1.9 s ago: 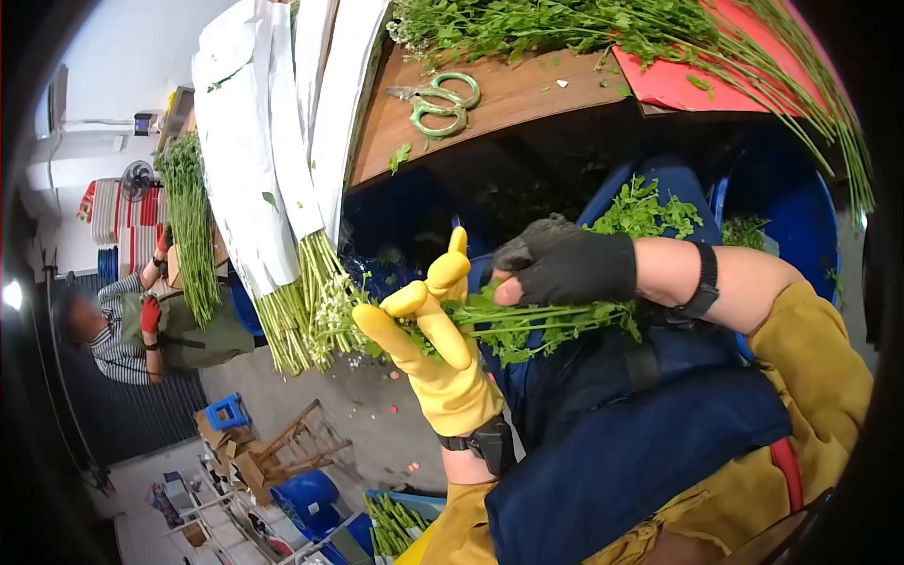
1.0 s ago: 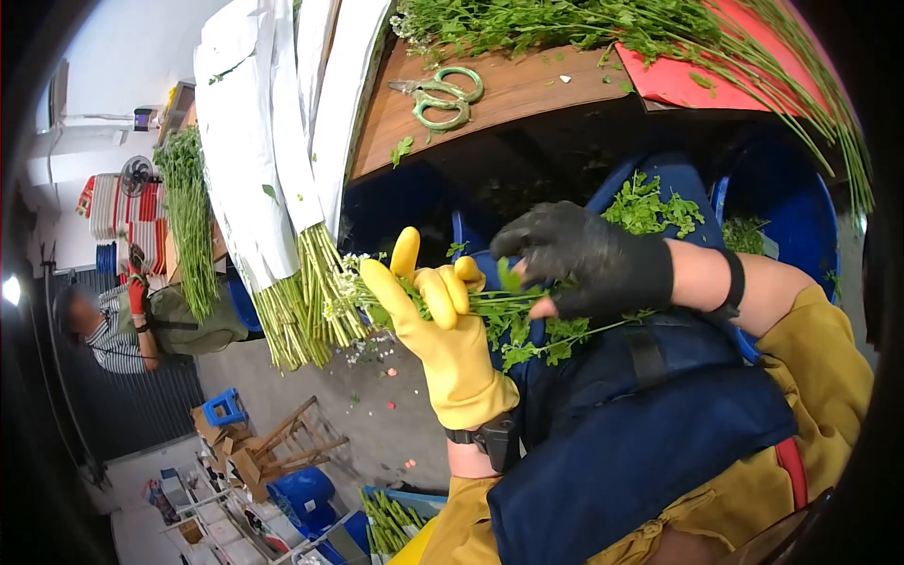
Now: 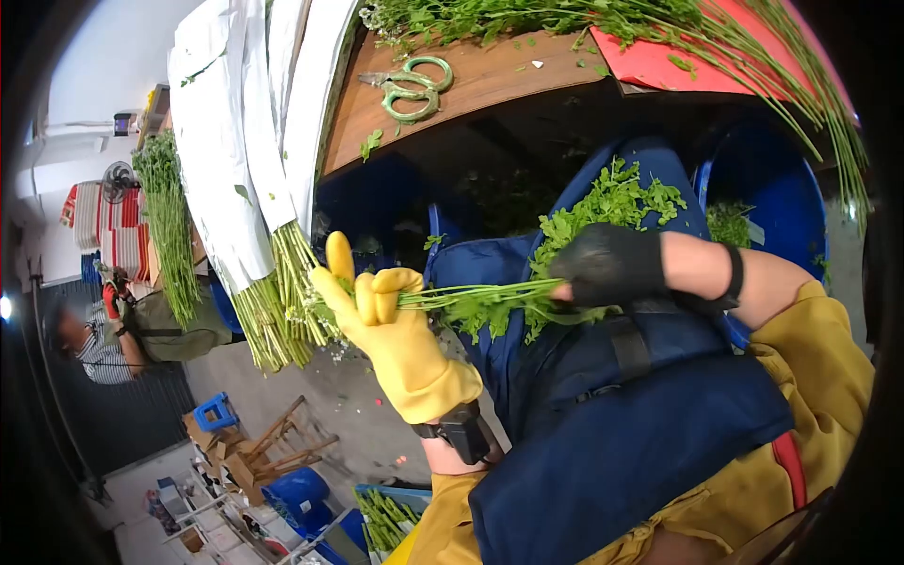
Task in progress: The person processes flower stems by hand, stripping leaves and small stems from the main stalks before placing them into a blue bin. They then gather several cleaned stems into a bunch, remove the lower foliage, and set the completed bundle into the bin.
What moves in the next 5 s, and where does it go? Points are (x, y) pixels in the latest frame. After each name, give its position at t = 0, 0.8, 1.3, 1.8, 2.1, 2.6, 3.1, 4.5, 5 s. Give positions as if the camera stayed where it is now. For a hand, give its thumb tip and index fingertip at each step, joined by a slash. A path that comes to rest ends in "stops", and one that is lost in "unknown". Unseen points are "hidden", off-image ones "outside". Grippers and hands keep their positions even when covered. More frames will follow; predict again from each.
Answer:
leafy chamomile stem with white flowers: (466, 294) (494, 292) (470, 295) (458, 300) (465, 304) (459, 296) (458, 260) (455, 272) (461, 263)
left hand: (400, 267)/(342, 238) (348, 264)/(349, 230) (391, 259)/(386, 237) (359, 261)/(407, 232) (357, 273)/(402, 241) (354, 267)/(390, 237) (504, 272)/(519, 239) (494, 281)/(537, 251) (503, 270)/(536, 239)
right hand: (561, 307)/(570, 286) (567, 268)/(577, 268) (533, 300)/(528, 287) (494, 310)/(491, 292) (518, 257)/(528, 242) (545, 278)/(539, 251) (592, 294)/(596, 275) (458, 251)/(449, 233) (441, 208)/(425, 185)

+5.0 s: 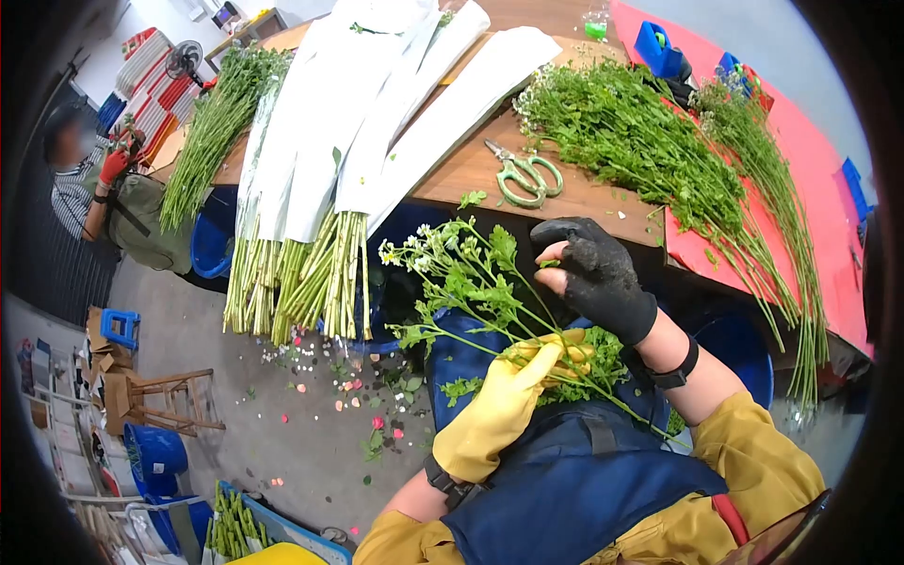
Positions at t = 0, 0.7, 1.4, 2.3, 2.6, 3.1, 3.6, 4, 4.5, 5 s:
leafy chamomile stem with white flowers: (520, 328) (513, 326) (507, 332) (497, 337) (501, 330) (511, 327) (510, 337) (505, 341) (517, 348) (518, 335)
left hand: (555, 345)/(579, 335) (557, 350)/(571, 349) (554, 357)/(569, 353) (544, 358)/(564, 350) (544, 360)/(563, 334) (547, 345)/(565, 333) (554, 363)/(581, 354) (554, 369)/(581, 361) (560, 376)/(589, 369) (550, 366)/(579, 360)
right hand: (543, 280)/(543, 258) (514, 250)/(520, 232) (470, 275)/(472, 264) (557, 272)/(552, 260) (596, 413)/(590, 395) (581, 403)/(588, 376) (525, 302)/(516, 290) (478, 306)/(480, 295) (478, 286)/(483, 264) (498, 243)/(494, 243)

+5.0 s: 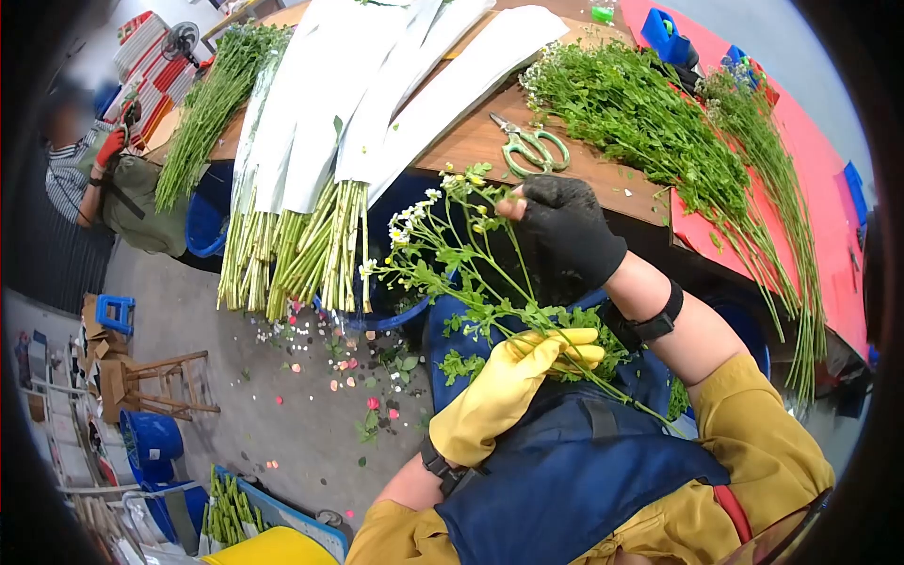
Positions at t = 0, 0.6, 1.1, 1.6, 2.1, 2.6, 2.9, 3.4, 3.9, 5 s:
left hand: (559, 341)/(587, 336) (559, 335)/(587, 334) (554, 330)/(578, 328) (565, 336)/(578, 338) (561, 338)/(580, 338) (562, 339)/(580, 342) (564, 339)/(580, 343) (565, 340)/(581, 346) (577, 331)/(588, 341) (580, 334)/(573, 335)
right hand: (507, 211)/(502, 212) (530, 311)/(526, 296) (542, 254)/(539, 228) (496, 268)/(497, 259) (490, 269)/(467, 241) (481, 278)/(457, 257) (482, 283)/(465, 267) (489, 228)/(490, 212) (523, 283)/(510, 272) (508, 306)/(487, 282)

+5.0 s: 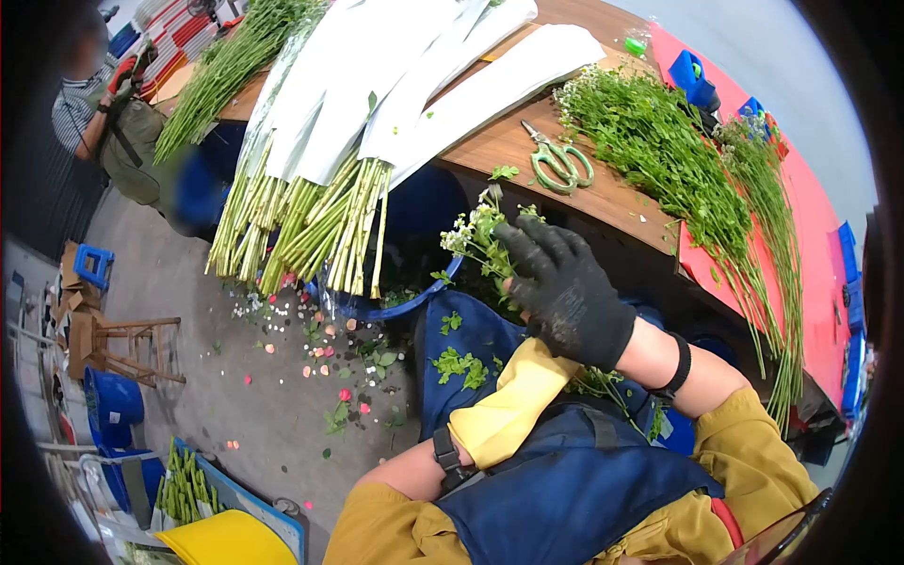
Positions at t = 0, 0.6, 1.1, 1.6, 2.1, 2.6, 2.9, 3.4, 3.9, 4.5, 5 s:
leafy chamomile stem with white flowers: (548, 322) (554, 317) (553, 316) (558, 313) (588, 337) (618, 345) (604, 345) (819, 172) (802, 236) hidden hidden
leafy chamomile stem with white flowers: hidden hidden hidden hidden hidden hidden hidden hidden (710, 222) (617, 209) (560, 308)
left hand: (586, 346)/(577, 348) (584, 347)/(576, 328) (595, 347)/(588, 338) (584, 328)/(592, 336) (628, 308)/(631, 272) (618, 304)/(623, 283) (626, 296)/(621, 261) (617, 313)/(608, 289) (595, 319)/(584, 299) (616, 314)/(602, 288) (559, 249)/(558, 218)
right hand: (527, 309)/(511, 283) (535, 317)/(516, 293) (520, 280)/(519, 268) (616, 303)/(623, 261) (654, 406)/(654, 402) (651, 415)/(654, 400) (665, 401)/(668, 397) (835, 253)/(839, 253) (737, 282)/(745, 275) (720, 338)/(720, 342) (649, 398)/(651, 392)

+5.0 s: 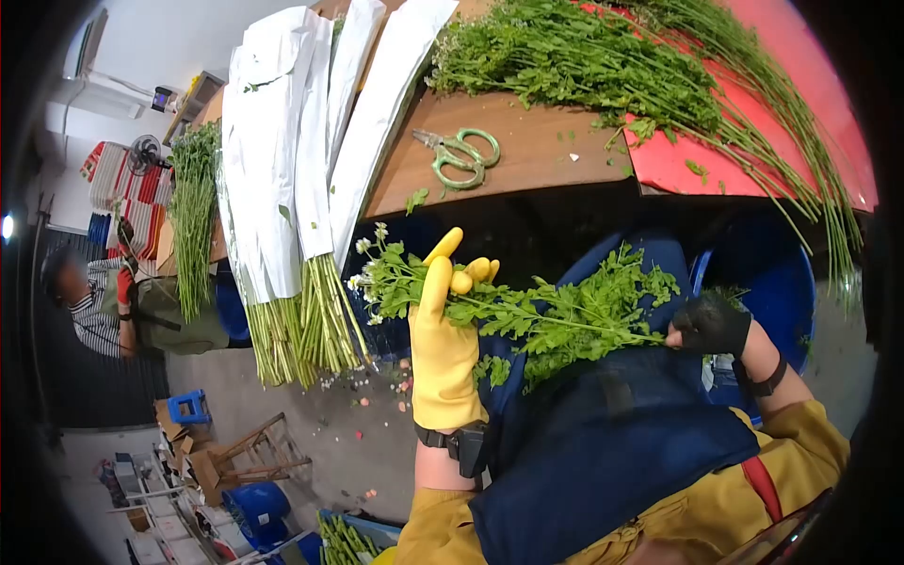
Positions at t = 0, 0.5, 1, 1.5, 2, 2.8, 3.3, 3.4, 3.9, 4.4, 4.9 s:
leafy chamomile stem with white flowers: (508, 311) (498, 314) (503, 321) (514, 323) (508, 345) (494, 350) (497, 345) (498, 342) (498, 339) (504, 326) (505, 326)
left hand: (457, 276)/(452, 237) (493, 292)/(483, 251) (468, 290)/(472, 263) (481, 293)/(469, 261) (406, 306)/(430, 265) (382, 313)/(417, 283) (403, 304)/(442, 271) (393, 302)/(425, 264) (404, 304)/(430, 251) (458, 288)/(451, 262) (449, 290)/(446, 265)
right hand: (670, 342)/(672, 332) (516, 337)/(500, 324) (545, 350)/(531, 337) (554, 337)/(555, 311) (555, 322)/(560, 316) (544, 324)/(554, 323) (534, 338)/(536, 319) (557, 332)/(562, 316) (545, 353)/(532, 335) (579, 328)/(570, 318) (579, 358)/(577, 351)

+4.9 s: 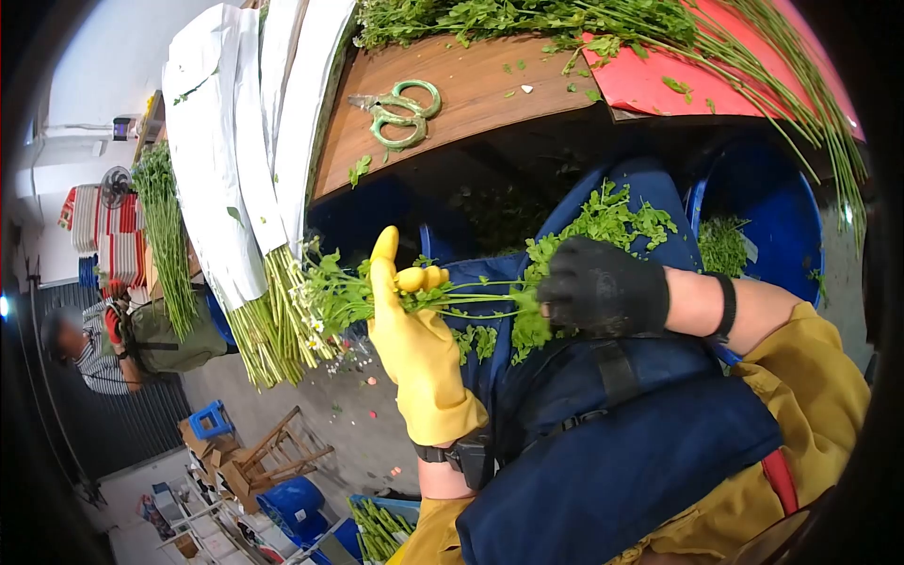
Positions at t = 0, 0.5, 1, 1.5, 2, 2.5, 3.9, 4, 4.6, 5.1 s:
leafy chamomile stem with white flowers: (469, 297) (480, 297) (486, 292) (479, 286) (471, 305) (435, 300) (434, 297) (441, 292) (428, 329) (459, 323)
left hand: (395, 266)/(391, 238) (418, 262)/(408, 234) (393, 263)/(391, 231) (338, 293)/(340, 262) (381, 292)/(371, 255) (386, 310)/(365, 271) (457, 310)/(473, 302) (464, 310)/(483, 298) (469, 366)/(524, 327) (502, 338)/(528, 322)
right hand: (566, 321)/(562, 314) (543, 309)/(514, 297) (543, 311)/(548, 286) (697, 269)/(707, 249) (543, 330)/(524, 270) (580, 307)/(599, 301) (415, 296)/(414, 281) (394, 279)/(394, 260) (401, 325)/(373, 290) (411, 272)/(388, 245)

